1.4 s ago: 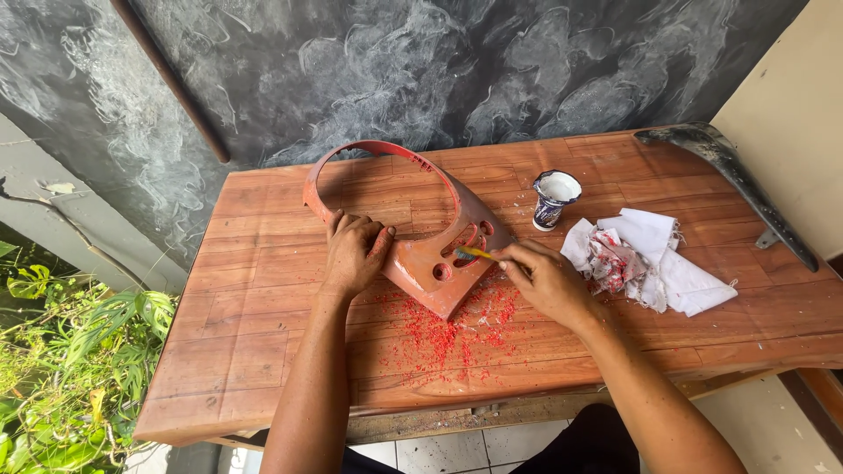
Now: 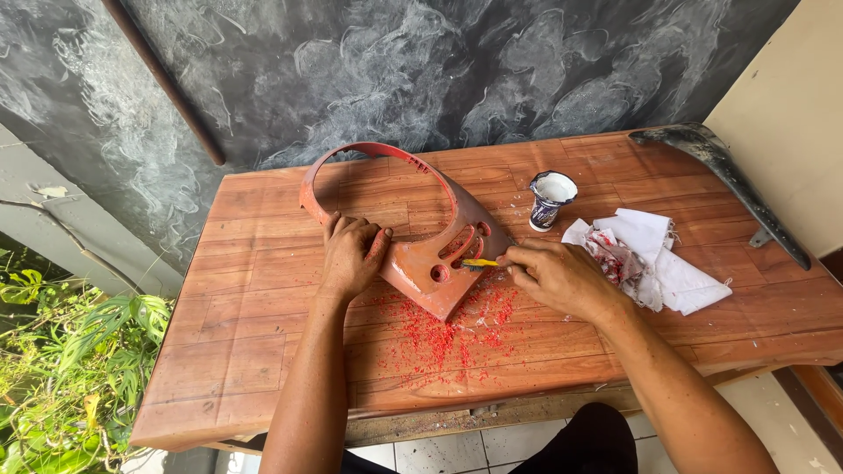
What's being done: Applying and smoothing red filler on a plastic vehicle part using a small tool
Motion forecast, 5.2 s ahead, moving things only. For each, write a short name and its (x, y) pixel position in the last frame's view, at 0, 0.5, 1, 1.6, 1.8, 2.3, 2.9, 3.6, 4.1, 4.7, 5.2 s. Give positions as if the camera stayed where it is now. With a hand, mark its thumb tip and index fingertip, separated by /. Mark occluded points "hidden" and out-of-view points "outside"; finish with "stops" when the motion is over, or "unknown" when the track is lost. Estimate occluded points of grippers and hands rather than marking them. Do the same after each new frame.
small yellow-handled brush: (483, 263) (482, 266) (479, 253) (483, 249) (469, 260) (501, 246) (497, 258) (456, 292) (470, 300) (462, 295) (438, 281)
right hand: (514, 268)/(503, 266) (513, 271)/(504, 275) (501, 258)/(495, 260) (510, 256)/(501, 259) (493, 265)/(489, 265) (528, 255)/(522, 258) (520, 262)/(516, 265) (484, 292)/(480, 295) (499, 299)/(489, 301) (494, 300)/(483, 302) (469, 287)/(463, 286)

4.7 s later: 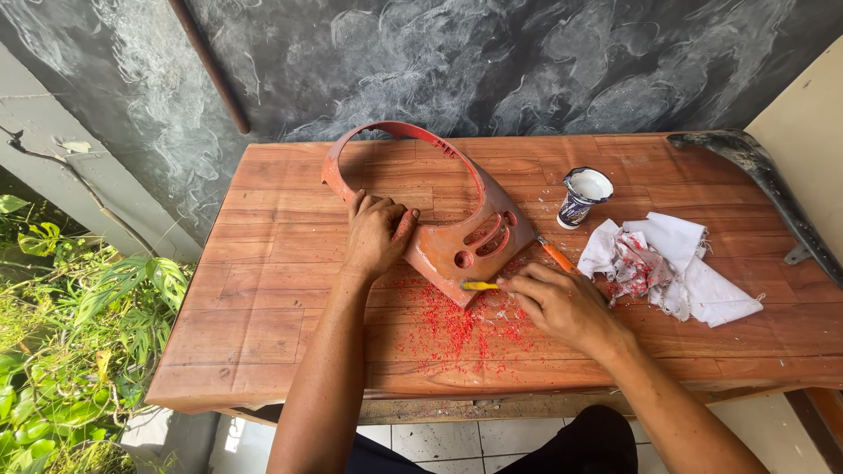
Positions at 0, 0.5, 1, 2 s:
small yellow-handled brush: (485, 286) (462, 270) (470, 233) (456, 229)
right hand: (517, 294)/(506, 294) (494, 278)/(488, 277) (500, 242)/(492, 240) (482, 232)/(466, 220)

